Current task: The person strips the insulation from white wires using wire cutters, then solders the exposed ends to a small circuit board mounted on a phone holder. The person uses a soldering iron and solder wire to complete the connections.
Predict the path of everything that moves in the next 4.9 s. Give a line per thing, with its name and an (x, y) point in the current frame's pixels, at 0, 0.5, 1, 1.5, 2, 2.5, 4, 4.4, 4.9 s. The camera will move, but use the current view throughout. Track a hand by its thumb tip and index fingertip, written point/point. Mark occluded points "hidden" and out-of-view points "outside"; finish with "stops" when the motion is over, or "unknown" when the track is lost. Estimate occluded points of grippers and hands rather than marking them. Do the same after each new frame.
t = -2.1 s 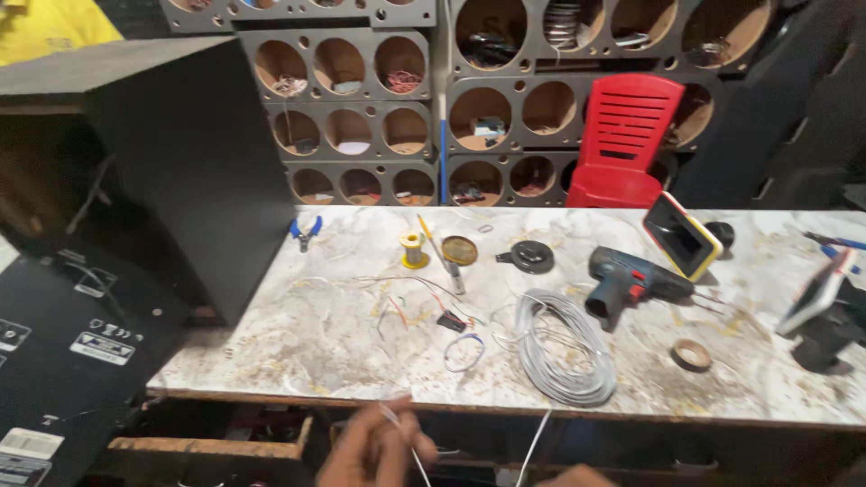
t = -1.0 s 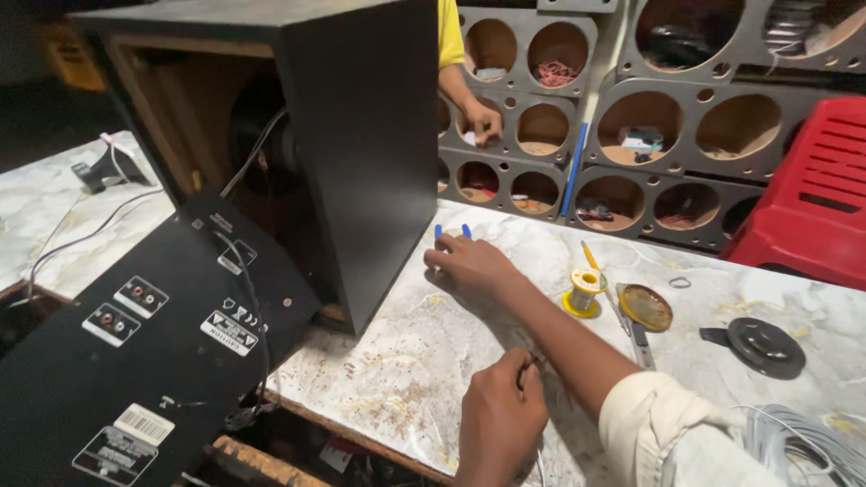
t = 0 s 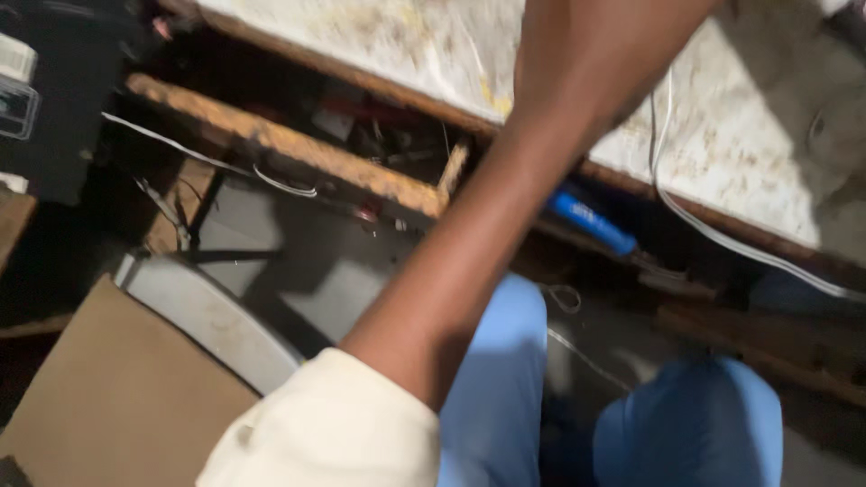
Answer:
white wire: hidden hidden (630, 138) (653, 77) (644, 67) (629, 75) stops

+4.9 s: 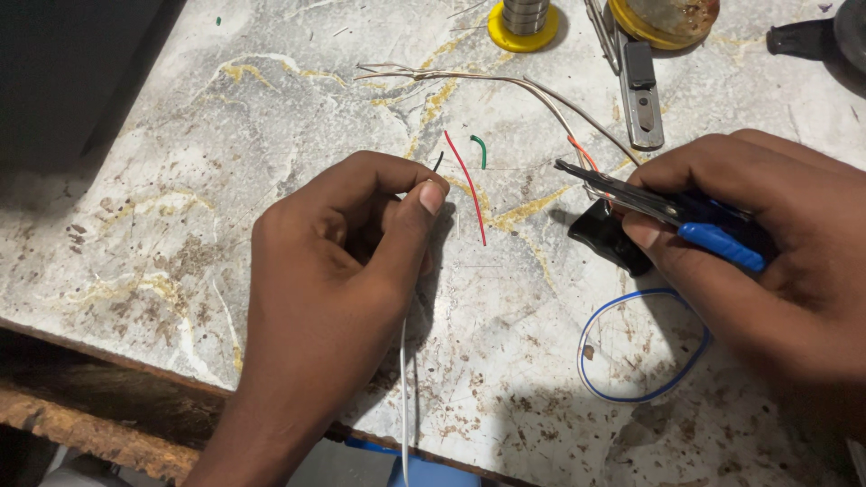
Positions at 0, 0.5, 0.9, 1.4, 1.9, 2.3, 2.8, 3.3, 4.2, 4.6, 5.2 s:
blue-handled wire cutters: (668, 210) (683, 188) outside outside outside outside outside outside outside (851, 129) (844, 130)
white wire: (403, 338) (403, 344) (400, 362) outside outside outside outside outside (778, 19) (770, 28) (776, 21)
left hand: (436, 195)/(443, 208) (431, 195)/(435, 208) (448, 198)/(455, 195) outside outside outside outside outside (818, 42)/outside (803, 57)/(864, 19) (837, 50)/(856, 25)
right hand: (654, 242)/(638, 211) (645, 212)/(635, 171) outside outside outside outside outside outside outside/(859, 79) (841, 181)/(842, 100) (852, 185)/(847, 100)

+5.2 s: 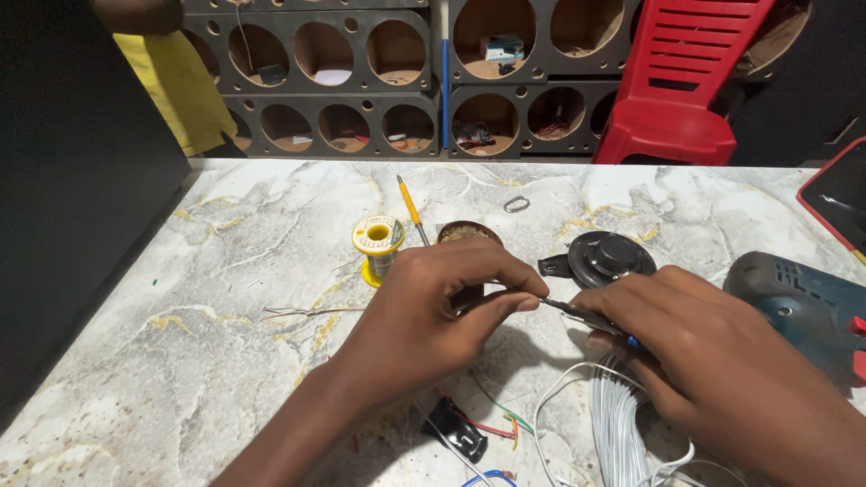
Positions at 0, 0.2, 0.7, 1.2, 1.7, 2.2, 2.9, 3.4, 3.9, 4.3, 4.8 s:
blue-handled wire cutters: (601, 323) (605, 322) (609, 321) (608, 323) (607, 323) (673, 292) (664, 293) (650, 300) (668, 282) (671, 283) (625, 295)
white wire: (498, 292) (497, 285) (500, 287) (498, 288) (504, 282) (542, 308) (582, 309) (575, 338) (588, 307) (596, 297) (515, 290)
left hand: (530, 308)/(536, 293) (533, 309)/(540, 293) (538, 309)/(544, 292) (535, 310)/(539, 291) (530, 304)/(536, 289) (575, 317)/(577, 293) (575, 324)/(579, 292) (565, 328)/(574, 302) (552, 323)/(568, 298) (577, 316)/(560, 279) (548, 283)/(539, 280)
right hand: (619, 361)/(596, 304) (630, 358)/(595, 290) (616, 356)/(598, 300) (619, 359)/(599, 299) (608, 353)/(599, 306) (609, 313)/(607, 306) (607, 313)/(600, 304) (597, 314)/(595, 309) (622, 285)/(610, 295) (624, 286)/(620, 293) (612, 316)/(598, 272)

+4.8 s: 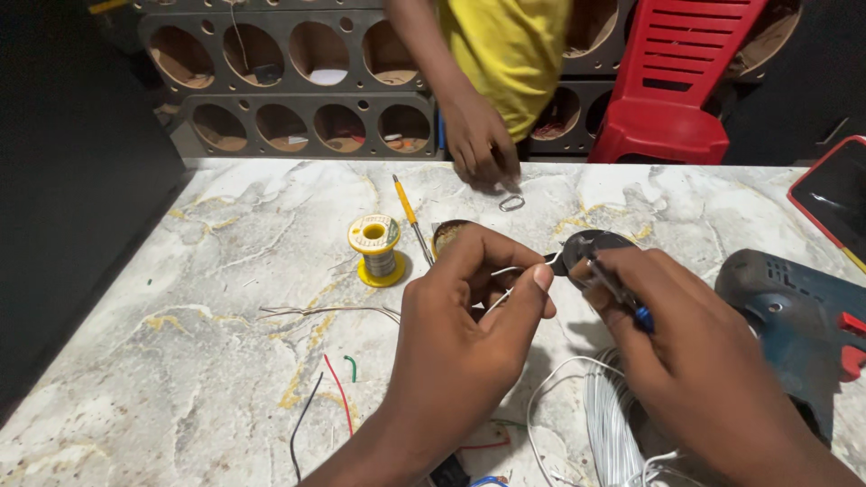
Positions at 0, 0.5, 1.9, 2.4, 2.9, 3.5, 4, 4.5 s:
blue-handled wire cutters: (620, 292) (604, 300) (595, 310) (599, 320) (653, 270) (619, 289) (601, 296) (602, 303)
white wire: (511, 287) (508, 285) (517, 293) (519, 309) (518, 287) (516, 287) (552, 281) (548, 284)
left hand: (544, 280)/(535, 277) (544, 279)/(534, 278) (549, 286)/(539, 291) (560, 306)/(513, 306) (543, 294)/(535, 291) (544, 294)/(541, 286) stops
right hand: (607, 313)/(593, 269) (608, 330)/(578, 268) (589, 332)/(587, 298) (575, 337)/(574, 325) (616, 278)/(616, 274) (638, 322)/(593, 251) (626, 334)/(582, 249) (622, 343)/(592, 270)

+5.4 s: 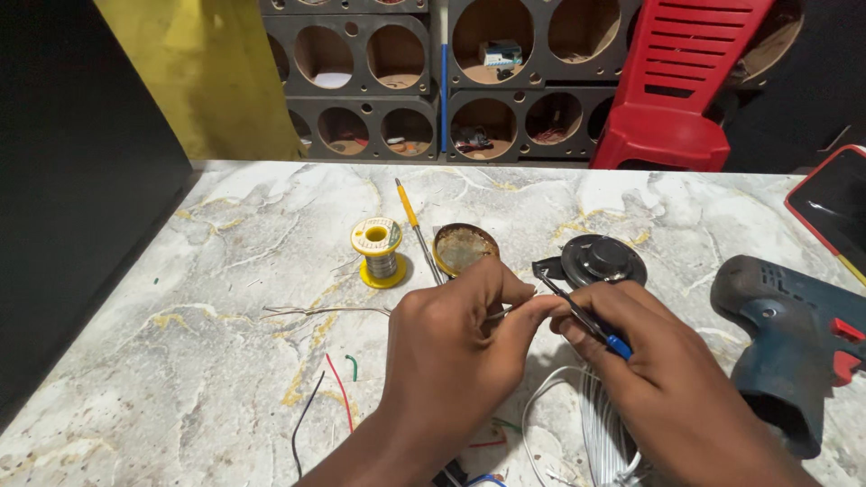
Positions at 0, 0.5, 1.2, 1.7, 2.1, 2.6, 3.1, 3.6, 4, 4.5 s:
blue-handled wire cutters: (590, 322) (669, 264) (611, 302) (606, 318) stops
white wire: (507, 313) (504, 298) (548, 274) (561, 288) (563, 301) (563, 307) (500, 315) (569, 299) (504, 314) (572, 300)
left hand: (551, 301)/(524, 311) (533, 284)/(527, 292) (535, 275)/(546, 272) (545, 289)/(554, 294) (552, 302)/(558, 317) (551, 307)/(549, 309) (546, 294)/(545, 294) (558, 302)/(555, 303) (550, 293)/(547, 294) (560, 301)/(556, 302)
right hand: (578, 322)/(566, 304) (635, 271)/(633, 261) (583, 322)/(589, 275) (584, 324)/(593, 286) (589, 325)/(591, 292) (584, 321)/(580, 312) (607, 307)/(611, 307) (595, 329)/(592, 306) (593, 327)/(604, 292) (598, 308)/(597, 326)

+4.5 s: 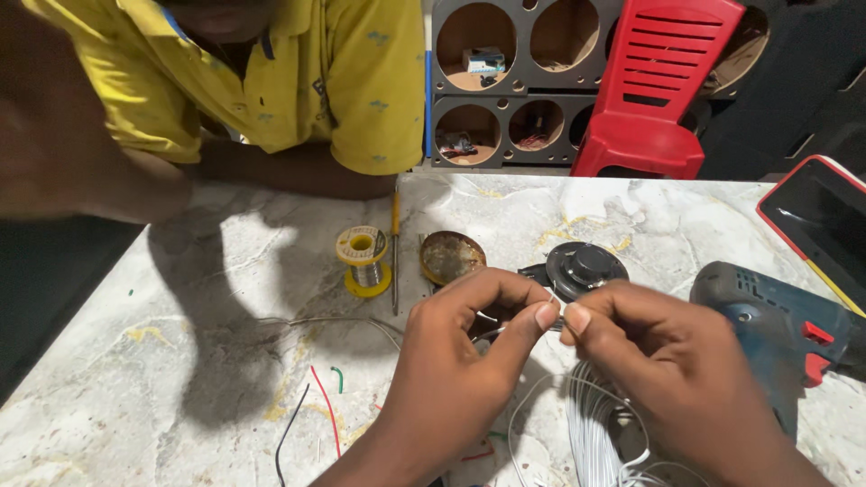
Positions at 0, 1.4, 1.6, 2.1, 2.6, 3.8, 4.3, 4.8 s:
white wire: (558, 308) (551, 312) (525, 405) (559, 318) (560, 305) (564, 320) (540, 392) (560, 343)
left hand: (546, 311)/(542, 311) (521, 346)/(532, 324) (514, 338)/(528, 311) (525, 346)/(536, 326) (524, 339)/(538, 314) (530, 346)/(542, 324) (531, 347)/(543, 325) (524, 373)/(535, 347)
right hand: (582, 316)/(582, 334) (571, 324)/(582, 332) (582, 325)/(602, 327) (571, 321)/(579, 326) (580, 335)/(578, 294) (592, 342)/(583, 312) (609, 323)/(610, 319) (585, 363)/(582, 329)

